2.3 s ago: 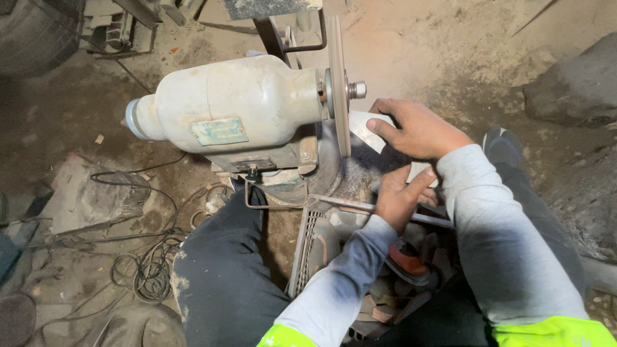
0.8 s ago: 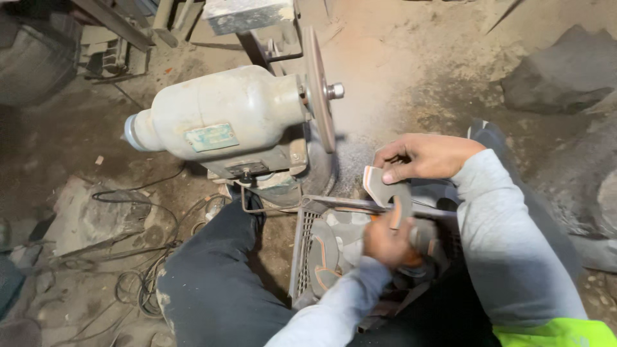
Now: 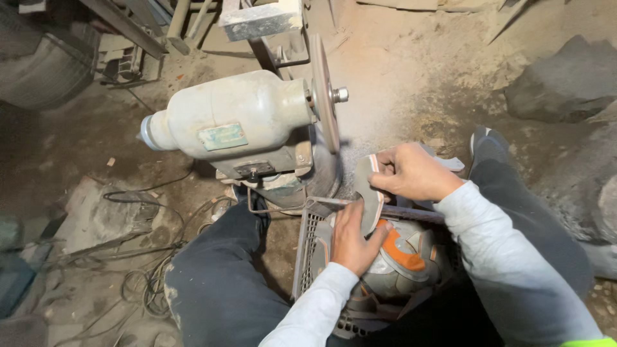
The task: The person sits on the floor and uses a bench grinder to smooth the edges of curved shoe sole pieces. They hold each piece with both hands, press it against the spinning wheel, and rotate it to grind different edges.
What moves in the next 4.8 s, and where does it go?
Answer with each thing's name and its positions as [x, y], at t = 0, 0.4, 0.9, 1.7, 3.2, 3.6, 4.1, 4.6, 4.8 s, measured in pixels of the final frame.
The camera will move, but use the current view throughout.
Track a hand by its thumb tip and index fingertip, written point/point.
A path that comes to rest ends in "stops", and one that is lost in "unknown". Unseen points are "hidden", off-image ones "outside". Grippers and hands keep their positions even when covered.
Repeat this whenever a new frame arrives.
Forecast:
curved gray sole piece with orange-striped edge: [369, 196] [369, 180] [367, 178] [379, 211] [379, 193] [390, 175] [378, 171] [374, 165] [372, 160]
left hand: [385, 226]/[363, 199] [391, 210]/[394, 194] [385, 198]/[384, 193] [326, 197]/[330, 192] [386, 224]/[364, 215] [410, 218]/[403, 200] [393, 191]/[403, 186] [383, 178]/[396, 171] [380, 172]/[393, 168]
right hand: [375, 177]/[384, 180] [368, 153]/[366, 159] [374, 163]/[375, 161] [371, 208]/[371, 201] [377, 172]/[369, 170] [377, 143]/[367, 144] [349, 132]/[354, 134] [344, 120]/[353, 123] [342, 115]/[351, 118]

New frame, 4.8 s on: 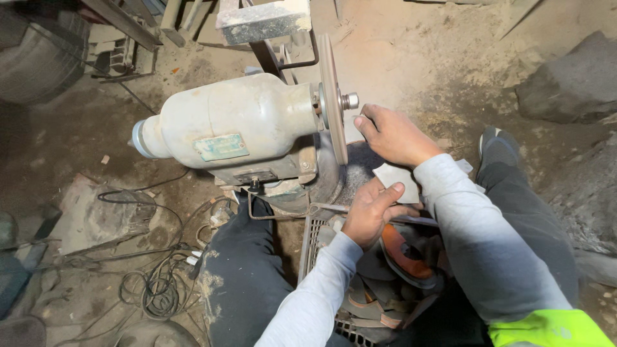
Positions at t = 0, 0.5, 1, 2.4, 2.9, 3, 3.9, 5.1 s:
curved gray sole piece with orange-striped edge: [389, 170] [401, 192] [394, 198] [354, 153] stops
left hand: [398, 184]/[411, 180] [416, 220]/[426, 214] [395, 234]/[394, 216] [359, 177]/[355, 172] [358, 178]/[355, 173] [357, 177]/[355, 174] [357, 178]/[356, 173] [361, 183]/[359, 173]
right hand: [357, 120]/[366, 122] [364, 154]/[369, 154] [389, 180]/[384, 177] [359, 140]/[357, 125] [356, 139]/[355, 126] [356, 137]/[355, 126] [355, 139]/[354, 126] [358, 144]/[357, 134]

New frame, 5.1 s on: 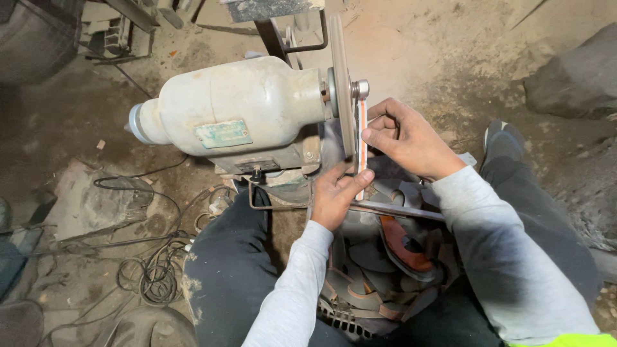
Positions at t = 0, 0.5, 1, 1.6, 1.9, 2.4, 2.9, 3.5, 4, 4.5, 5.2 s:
curved gray sole piece with orange-striped edge: [362, 147] [359, 148] [358, 158] [377, 185] [368, 157] [360, 151] [360, 163] [376, 190] [360, 162] [372, 186] [378, 202]
left hand: [368, 174]/[365, 164] [365, 173]/[363, 162] [366, 185]/[365, 169] [372, 217]/[348, 185] [377, 190]/[370, 173] [370, 177]/[369, 164] [370, 192]/[368, 173] [370, 221]/[348, 188] [370, 201]/[363, 174] [366, 218]/[347, 185] [364, 226]/[348, 195]
right hand: [366, 134]/[365, 123] [362, 133]/[364, 123] [361, 145]/[362, 137] [395, 186]/[383, 167] [375, 146]/[375, 142] [363, 131]/[365, 128] [363, 147]/[366, 143] [393, 193]/[377, 166] [362, 151]/[365, 144] [388, 186]/[379, 170] [397, 206]/[383, 186]

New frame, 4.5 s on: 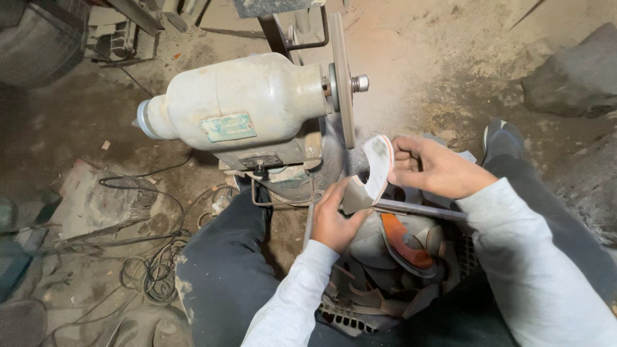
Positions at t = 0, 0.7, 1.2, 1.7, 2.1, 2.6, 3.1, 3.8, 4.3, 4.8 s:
curved gray sole piece with orange-striped edge: [374, 179] [380, 195] [385, 183] [366, 146] [363, 145] [363, 146] [382, 183] [380, 179] [371, 150] [362, 143]
left hand: [368, 211]/[350, 178] [366, 219]/[350, 188] [376, 213]/[356, 186] [375, 174]/[364, 160] [372, 173]/[368, 160] [371, 174]/[369, 163] [377, 214]/[354, 188] [378, 207]/[384, 190] [375, 188]/[367, 155] [363, 177]/[367, 154]
right hand: [389, 178]/[381, 162] [398, 197]/[384, 179] [407, 172]/[394, 151] [373, 142]/[368, 121] [368, 140]/[364, 120] [366, 140]/[365, 120] [398, 173]/[385, 158] [405, 153]/[420, 149] [378, 148]/[379, 129] [367, 141]/[369, 123]

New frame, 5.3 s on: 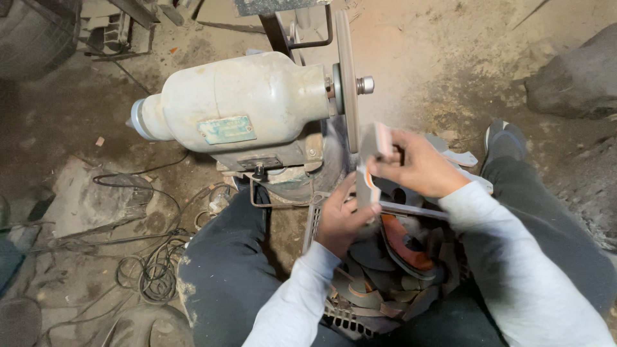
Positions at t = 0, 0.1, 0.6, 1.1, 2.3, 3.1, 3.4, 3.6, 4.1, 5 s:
curved gray sole piece with orange-striped edge: [366, 170] [369, 179] [373, 151] [369, 147] [370, 147] [371, 178] [369, 150] [367, 150] [366, 180] [367, 168]
left hand: [375, 207]/[364, 171] [382, 213]/[353, 175] [374, 192]/[371, 157] [368, 186]/[373, 156] [375, 187]/[372, 155] [384, 217]/[367, 182] [376, 186]/[374, 158] [371, 185]/[373, 157] [368, 213]/[372, 186] [372, 202]/[374, 171]
right hand: [372, 168]/[372, 147] [385, 178]/[381, 158] [379, 147]/[382, 127] [374, 142]/[377, 124] [374, 143]/[377, 124] [380, 172]/[379, 153] [374, 141]/[376, 122] [371, 141]/[373, 119] [369, 171]/[369, 154] [368, 157]/[371, 137]

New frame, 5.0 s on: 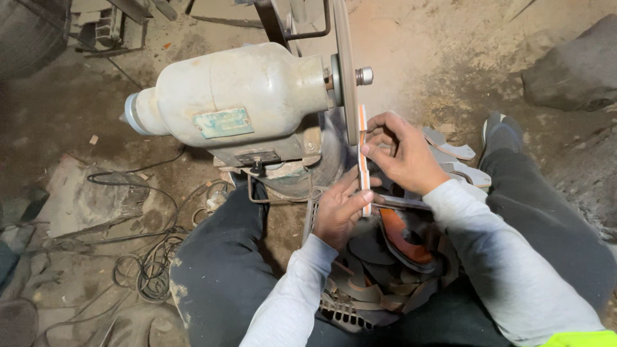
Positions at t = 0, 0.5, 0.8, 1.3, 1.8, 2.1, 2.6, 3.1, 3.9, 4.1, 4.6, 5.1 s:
curved gray sole piece with orange-striped edge: [363, 160] [361, 174] [369, 151] [366, 174] [367, 173] [364, 170] [368, 155] [347, 190] [365, 208] [365, 199] [373, 160] [365, 144]
left hand: [368, 193]/[371, 164] [377, 214]/[347, 179] [376, 190]/[370, 158] [369, 209]/[371, 177] [377, 209]/[367, 177] [369, 203]/[371, 175] [375, 193]/[371, 159] [352, 223]/[325, 188] [339, 224]/[329, 219] [353, 226]/[334, 203] [386, 201]/[363, 162] [376, 183]/[365, 148]
right hand: [365, 148]/[367, 128] [382, 171]/[376, 150] [376, 141]/[378, 121] [368, 162]/[368, 148] [372, 159]/[376, 143] [362, 154]/[368, 142] [370, 146]/[375, 130] [384, 202]/[372, 185] [402, 207]/[389, 192] [407, 198]/[400, 189] [394, 166]/[385, 127] [372, 145]/[374, 129]

